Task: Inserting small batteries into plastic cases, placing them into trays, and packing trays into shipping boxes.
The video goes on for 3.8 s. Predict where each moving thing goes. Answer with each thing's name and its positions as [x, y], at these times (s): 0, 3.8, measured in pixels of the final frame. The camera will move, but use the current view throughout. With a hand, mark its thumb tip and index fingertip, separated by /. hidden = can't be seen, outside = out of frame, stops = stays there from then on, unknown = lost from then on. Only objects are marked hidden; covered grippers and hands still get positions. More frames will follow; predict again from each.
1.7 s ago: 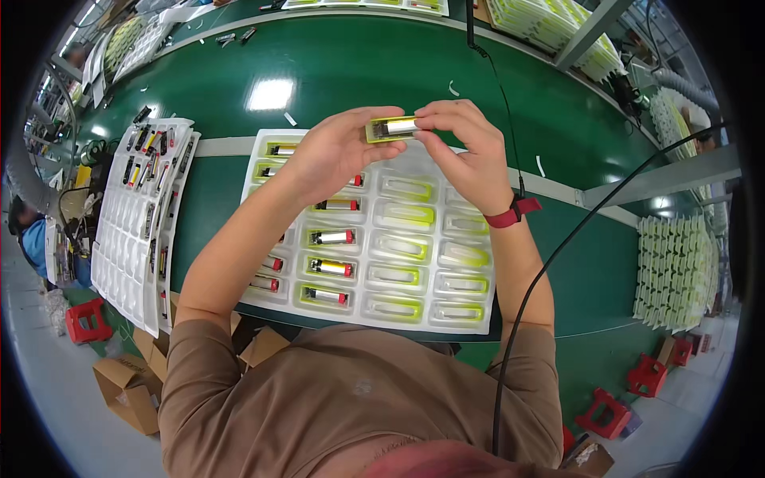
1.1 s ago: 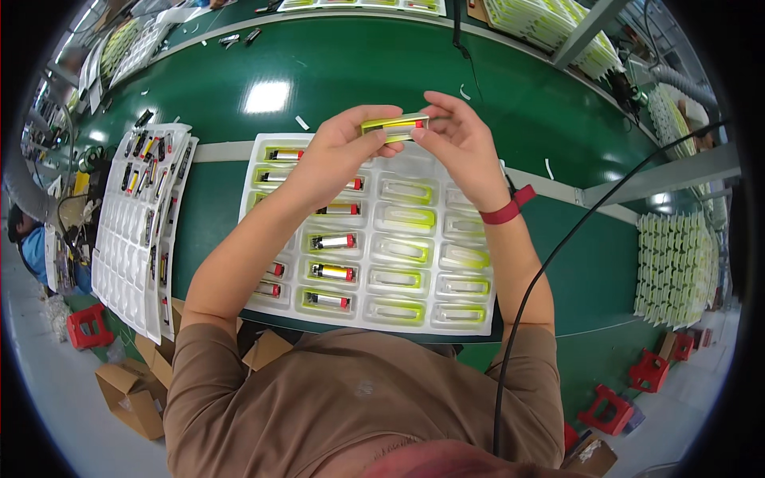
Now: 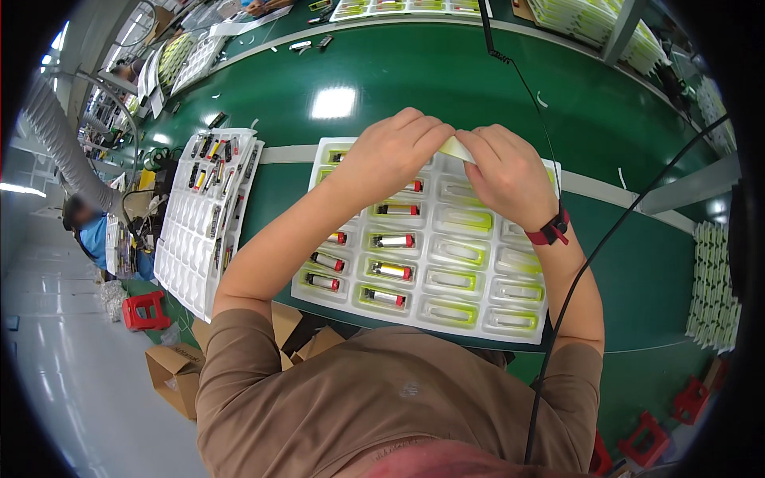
left hand: [421, 146]/[447, 128] [178, 445]/[152, 469]
right hand: [475, 162]/[461, 135] [476, 189]/[475, 183]

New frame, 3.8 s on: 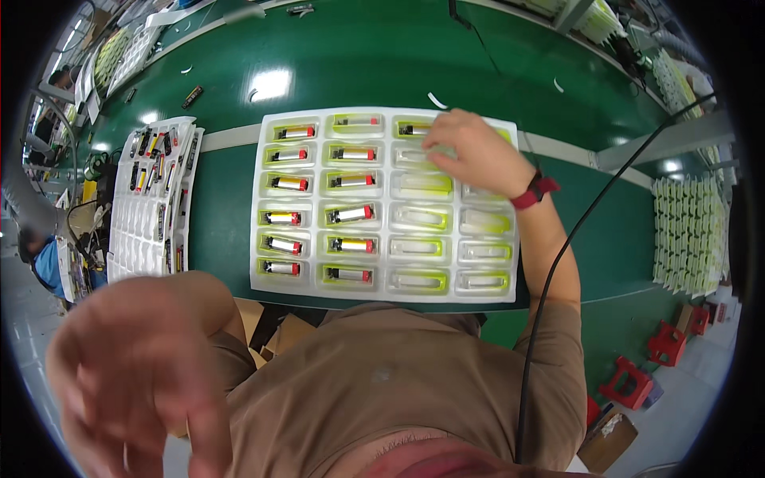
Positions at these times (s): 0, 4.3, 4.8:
yellow-green plastic case: [417, 157] [469, 99] [450, 94]
left hand: outside [135, 394]/[140, 384] [410, 109]/[424, 67]
right hand: [437, 155]/[435, 149] [419, 130]/[425, 104] [429, 114]/[424, 86]

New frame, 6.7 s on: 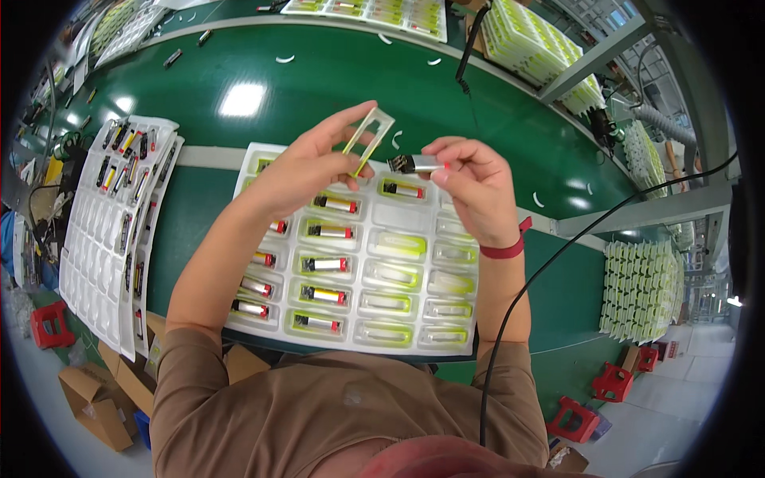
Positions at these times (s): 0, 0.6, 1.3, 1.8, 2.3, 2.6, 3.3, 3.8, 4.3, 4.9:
yellow-green plastic case: [368, 140] [387, 159] [381, 161] [387, 174] [388, 178] [385, 180] [397, 222] [410, 222] [402, 218] [402, 218]
small red-tipped battery: [417, 164] [392, 158] [383, 161] hidden hidden hidden [399, 220] [412, 222] [402, 218] [402, 218]
yellow-green plastic case: [397, 245] [397, 245] [397, 245] [397, 245] [397, 245] [397, 245] [397, 245] [401, 252] [213, 113] [153, 58]
small red-tipped battery: [172, 57] [172, 57] [172, 57] [172, 57] [172, 57] [172, 57] [172, 57] [172, 57] [172, 57] [218, 76]
left hand: [360, 159]/[373, 117] [359, 140]/[389, 141] [374, 164]/[385, 144] [359, 180]/[388, 154] [365, 180]/[389, 160] [363, 183]/[388, 157] [367, 262]/[383, 254] [379, 250]/[382, 244] [207, 119]/[213, 109] [151, 73]/[152, 40]
right hand: [439, 171]/[440, 153] [418, 172]/[414, 160] [406, 171]/[406, 152] [411, 184]/[409, 161] [409, 191]/[409, 170] [410, 190]/[411, 168] [418, 221]/[420, 217] [423, 241]/[420, 233] [289, 125]/[288, 116] [252, 54]/[252, 54]

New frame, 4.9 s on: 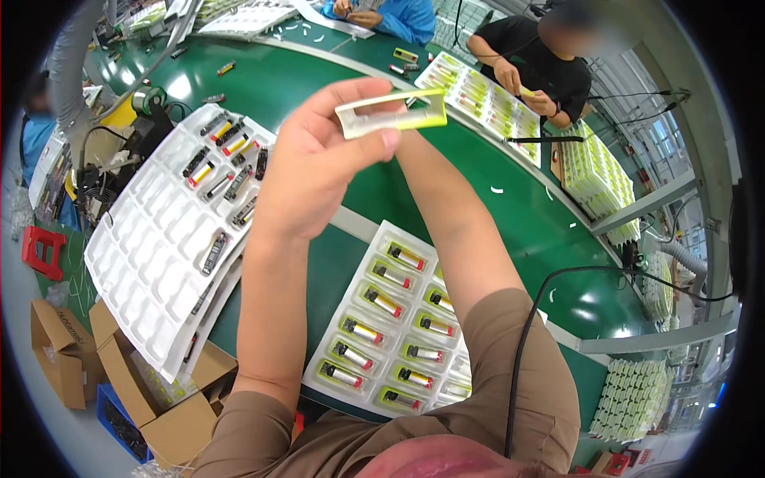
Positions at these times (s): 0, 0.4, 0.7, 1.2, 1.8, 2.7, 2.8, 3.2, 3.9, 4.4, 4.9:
yellow-green plastic case: [392, 114] [422, 152] [493, 260] [487, 276] [495, 290] [509, 281] [510, 280] [508, 278] [505, 285] [486, 343] [478, 341]
small red-tipped battery: [420, 161] [471, 213] [524, 292] [541, 300] [532, 302] [518, 285] [518, 283] [514, 282] [501, 320] [492, 342] [480, 342]
left hand: [387, 131]/[380, 81] [416, 152]/[421, 121] [485, 238]/[512, 236] [496, 276]/[500, 261] [488, 283]/[498, 274] [496, 267]/[503, 265] [497, 267]/[503, 266] [498, 279]/[496, 268] [492, 286]/[505, 270] [473, 365]/[480, 360] [459, 365]/[457, 362]
right hand: [365, 110]/[363, 110] [461, 198]/[455, 197] [523, 281]/[516, 270] [535, 300]/[533, 284] [531, 303]/[532, 289] [523, 286]/[527, 275] [520, 285]/[526, 274] [513, 289]/[525, 278] [512, 294]/[521, 278] [494, 344]/[495, 341] [460, 264]/[460, 255]

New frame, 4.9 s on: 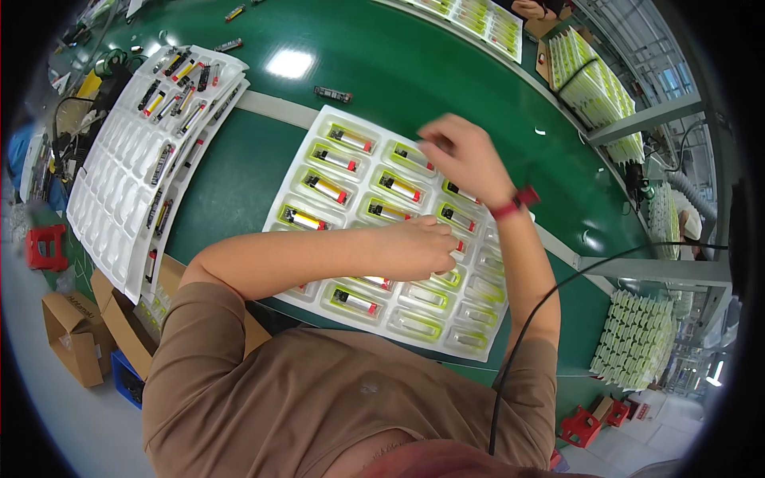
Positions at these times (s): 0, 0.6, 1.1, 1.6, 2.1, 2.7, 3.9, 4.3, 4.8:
yellow-green plastic case: [446, 275] [479, 192] [447, 138] [444, 150] [473, 160] [472, 163] [460, 188] [469, 179] [474, 175]
small red-tipped battery: [333, 94] [428, 88] [559, 166] [527, 175] [495, 166] [487, 166] hidden hidden hidden
left hand: [432, 270]/[431, 267] [466, 176]/[482, 176] [442, 135]/[460, 103] [448, 136]/[458, 125] [449, 152]/[472, 145] [462, 158]/[473, 149] [435, 182]/[449, 172] [445, 177]/[460, 164] [456, 177]/[480, 163]
right hand: [425, 148]/[426, 140] [424, 98]/[426, 89] [541, 175]/[547, 158] [514, 186]/[523, 168] [498, 185]/[503, 174] [494, 180]/[498, 169] [474, 202]/[473, 175] [480, 194]/[483, 170] [488, 188]/[492, 169]

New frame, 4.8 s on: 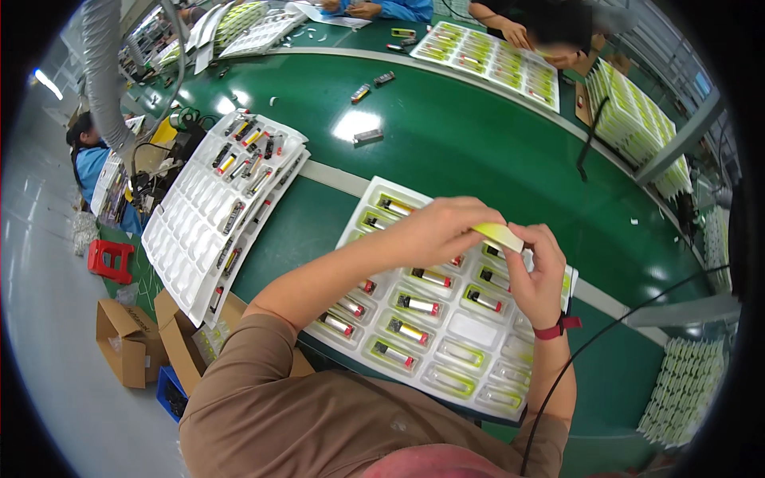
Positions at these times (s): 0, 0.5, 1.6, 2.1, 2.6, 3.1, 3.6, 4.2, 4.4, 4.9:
yellow-green plastic case: [497, 235] [494, 259] [526, 299] [535, 268] [531, 247] [496, 290] [472, 328] stops
small red-tipped battery: hidden [487, 272] [530, 289] [533, 270] [526, 249] [497, 295] [472, 328] stops
yellow-green plastic case: [461, 354] [461, 354] [461, 354] [461, 354] [461, 354] [461, 354] [471, 363] [445, 249] [443, 265] [469, 252]
small red-tipped battery: [367, 137] [367, 137] [367, 137] [367, 137] [367, 137] [367, 137] [367, 137] [466, 186] [509, 222] [554, 297]
left hand: [480, 239]/[501, 223] [476, 260]/[496, 248] [511, 297]/[549, 244] [529, 267]/[556, 228] [524, 250]/[545, 217] [477, 290]/[496, 269] [455, 362]/[462, 357] [440, 270]/[459, 225] [444, 255]/[461, 234] [461, 241]/[473, 239]
right hand: [512, 246]/[514, 228] [513, 283]/[514, 260] [536, 306]/[557, 308] [537, 259]/[534, 237] [537, 272]/[543, 239] [510, 308]/[512, 291] [491, 292]/[491, 286] [466, 187]/[465, 180] [497, 216]/[501, 205] [537, 274]/[539, 265]

